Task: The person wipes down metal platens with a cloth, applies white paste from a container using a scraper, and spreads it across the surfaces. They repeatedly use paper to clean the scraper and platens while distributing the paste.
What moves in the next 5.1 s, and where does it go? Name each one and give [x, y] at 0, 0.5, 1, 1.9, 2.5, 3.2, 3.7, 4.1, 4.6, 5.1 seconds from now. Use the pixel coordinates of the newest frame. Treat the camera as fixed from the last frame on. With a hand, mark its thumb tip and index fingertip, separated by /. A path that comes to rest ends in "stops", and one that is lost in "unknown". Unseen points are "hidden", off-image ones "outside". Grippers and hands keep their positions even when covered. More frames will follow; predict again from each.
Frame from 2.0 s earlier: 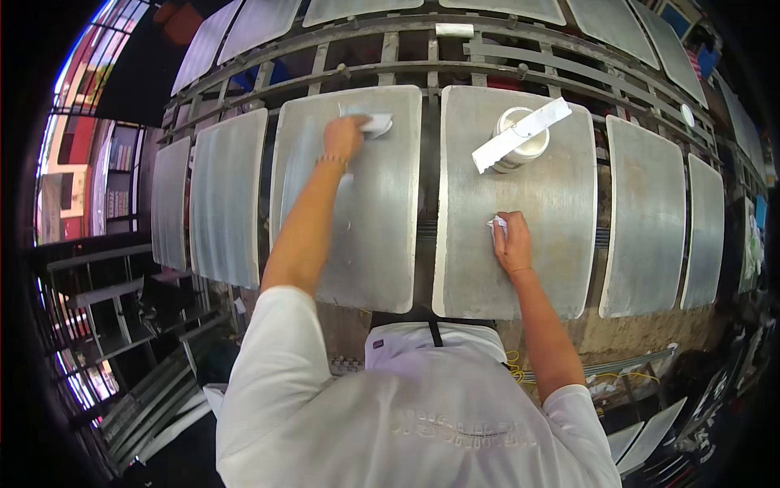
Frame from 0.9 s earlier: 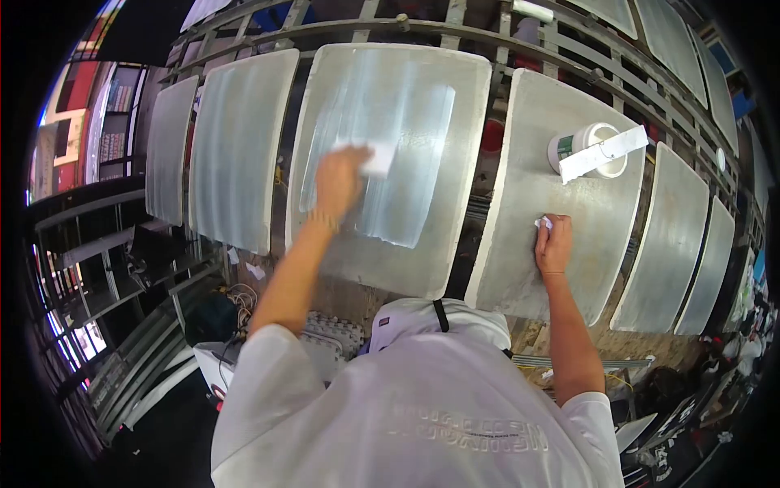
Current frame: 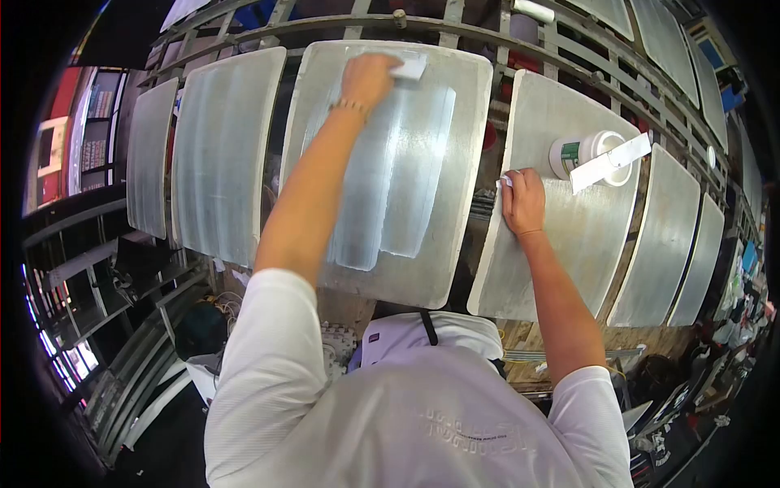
white rectangular scraper card: [405, 66] [354, 179] [349, 85] [314, 309] [337, 46] [340, 54] [337, 68] [312, 86] [310, 81] [342, 49]
left hand: [383, 71]/[398, 59] [327, 183]/[345, 167] [326, 90]/[341, 77] [309, 321]/[316, 300] [312, 50]/[332, 38] [322, 63]/[341, 45] [319, 76]/[334, 59] [308, 85]/[308, 75] [300, 90]/[293, 79] [321, 54]/[331, 46]

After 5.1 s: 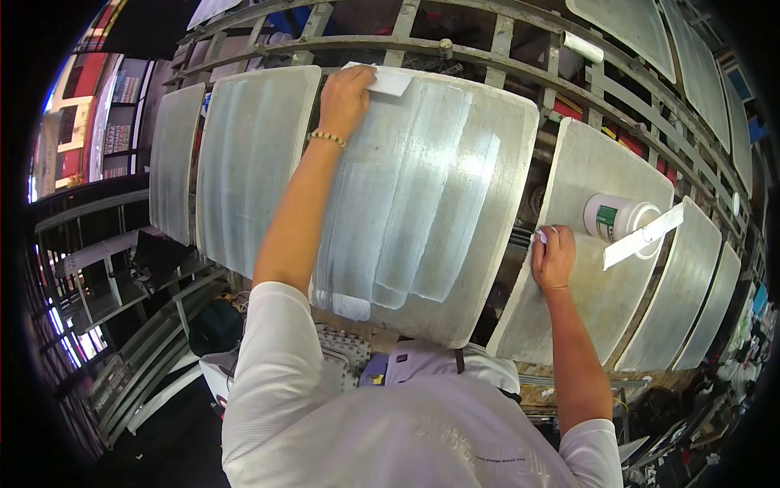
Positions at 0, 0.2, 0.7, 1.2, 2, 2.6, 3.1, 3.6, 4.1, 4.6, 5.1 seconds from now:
white rectangular scraper card: [384, 81] [380, 104] [393, 83] [344, 297] [360, 171] [371, 137] [346, 317] [429, 110] [378, 333] [474, 119] [419, 349]
left hand: [361, 84]/[372, 76] [358, 111]/[370, 98] [370, 83]/[381, 73] [332, 309]/[339, 294] [344, 178]/[354, 159] [350, 140]/[362, 126] [324, 321]/[338, 307] [402, 112]/[410, 105] [357, 343]/[371, 327] [451, 120]/[462, 108] [399, 361]/[413, 345]

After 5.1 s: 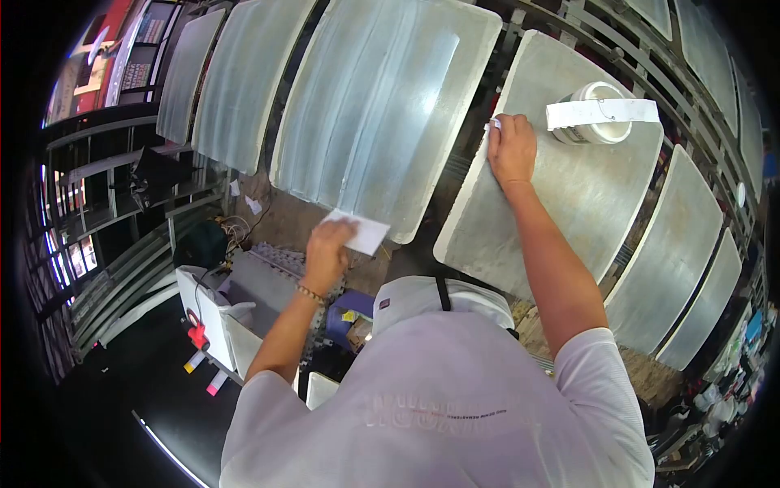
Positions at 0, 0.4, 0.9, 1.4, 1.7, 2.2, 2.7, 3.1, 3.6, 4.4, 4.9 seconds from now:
white rectangular scraper card: [360, 232] [464, 20] [380, 238] [470, 23] [429, 109] [442, 23] [365, 246] [373, 256] [372, 187] [375, 64] [359, 129]
left hand: [338, 242]/[353, 224] [441, 19]/[456, 11] [369, 246]/[380, 226] [446, 23]/[459, 17] [407, 115]/[428, 97] [417, 23]/[426, 18] [350, 258]/[364, 241] [361, 269]/[372, 258] [421, 13]/[429, 9] [348, 68]/[366, 51] [339, 140]/[356, 121]

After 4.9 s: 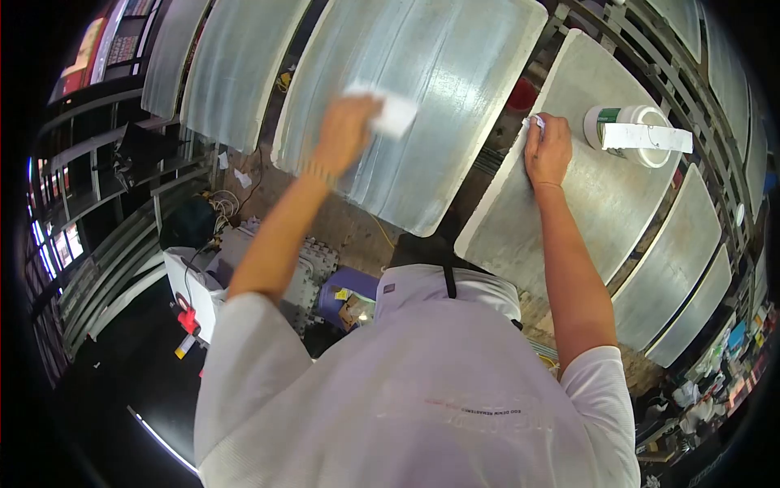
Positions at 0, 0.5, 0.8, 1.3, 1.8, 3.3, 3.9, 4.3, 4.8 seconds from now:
white rectangular scraper card: [383, 110] [357, 67] outside [321, 205] hidden [515, 202] [572, 228] [563, 237] [546, 258]
crumpled white cloth: [534, 122] [533, 122] [535, 122] [534, 122] [533, 122] [568, 287] [592, 324] [609, 309] [604, 315]
left hand: [358, 120]/[380, 100] [327, 69]/[345, 54] outside [303, 217]/[321, 200] outside [499, 211]/[508, 193] [563, 234]/[572, 227] [545, 248]/[556, 235] [534, 270]/[537, 254]
right hand: [533, 116]/[537, 113] [534, 117]/[537, 115] [533, 117]/[537, 114] [532, 118]/[536, 114] [534, 118]/[537, 114] [577, 278]/[578, 273] [601, 317]/[600, 311] [625, 304]/[621, 294] [624, 310]/[617, 300]

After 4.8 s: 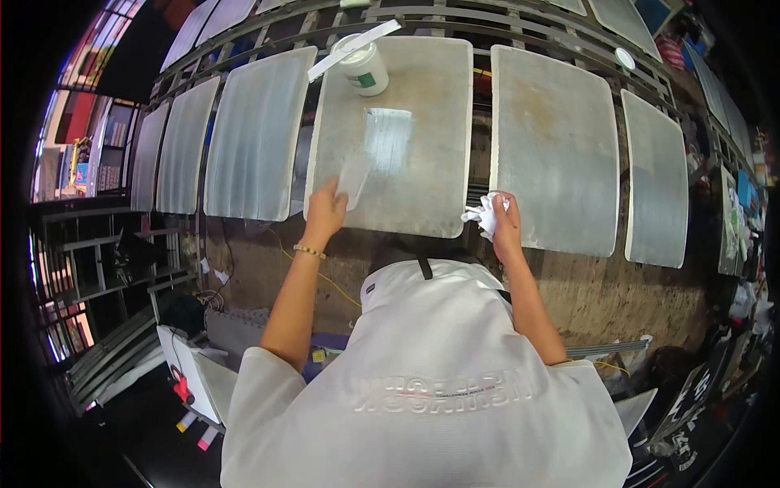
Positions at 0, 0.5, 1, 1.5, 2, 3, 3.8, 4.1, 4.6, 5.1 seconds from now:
white rectangular scraper card: [352, 179] [413, 175] [429, 167] [423, 160] [428, 166] [406, 159] [402, 135] [404, 132] [375, 129] [398, 149]
crumpled white cloth: [483, 213] [505, 218] [453, 133] [476, 143] [470, 143] [439, 130] [468, 155] [477, 171] [460, 140] [450, 119]
left hand: [344, 192]/[342, 180] [419, 174]/[399, 168] [438, 157]/[424, 152] [430, 153]/[420, 137] [433, 158]/[423, 144] [412, 151]/[396, 149] [410, 133]/[385, 128] [413, 130]/[386, 124] [378, 122]/[361, 113] [415, 144]/[387, 130]
right hand: [498, 193]/[490, 193] [522, 198]/[514, 195] [447, 125]/[450, 130] [490, 110]/[461, 123] [464, 117]/[458, 143] [436, 113]/[426, 130] [459, 140]/[440, 150] [464, 157]/[449, 170] [487, 125]/[452, 124] [434, 116]/[418, 126]

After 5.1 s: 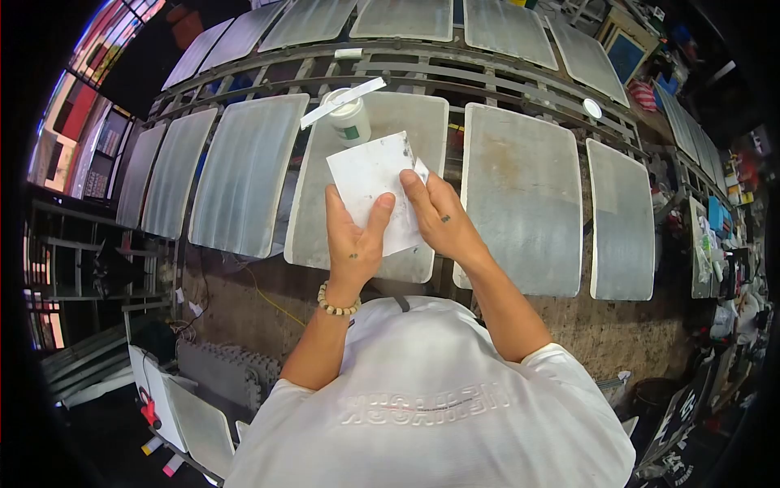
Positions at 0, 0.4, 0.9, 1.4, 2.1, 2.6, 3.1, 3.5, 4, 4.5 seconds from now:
white rectangular scraper card: [375, 195] [392, 204] [366, 185] [395, 208] [368, 185] [355, 165] [367, 194] [370, 194] [366, 213] [405, 251]
crumpled white cloth: [419, 172] [423, 145] [402, 189] [422, 160] [410, 180] [387, 176] [379, 150] [382, 139] [474, 185] [420, 197]
left hand: [389, 192]/[367, 179] [401, 204]/[383, 182] [369, 176]/[354, 177] [404, 206]/[384, 195] [370, 181]/[353, 177] [359, 169]/[344, 153] [361, 179]/[350, 174] [365, 178]/[351, 171] [344, 222]/[347, 223] [394, 262]/[382, 263]
right hand: [406, 169]/[393, 177] [409, 140]/[402, 155] [396, 173]/[380, 178] [415, 139]/[407, 153] [409, 164]/[389, 170] [376, 190]/[378, 162] [395, 163]/[377, 144] [394, 151]/[380, 133] [464, 176]/[462, 163] [405, 206]/[400, 195]

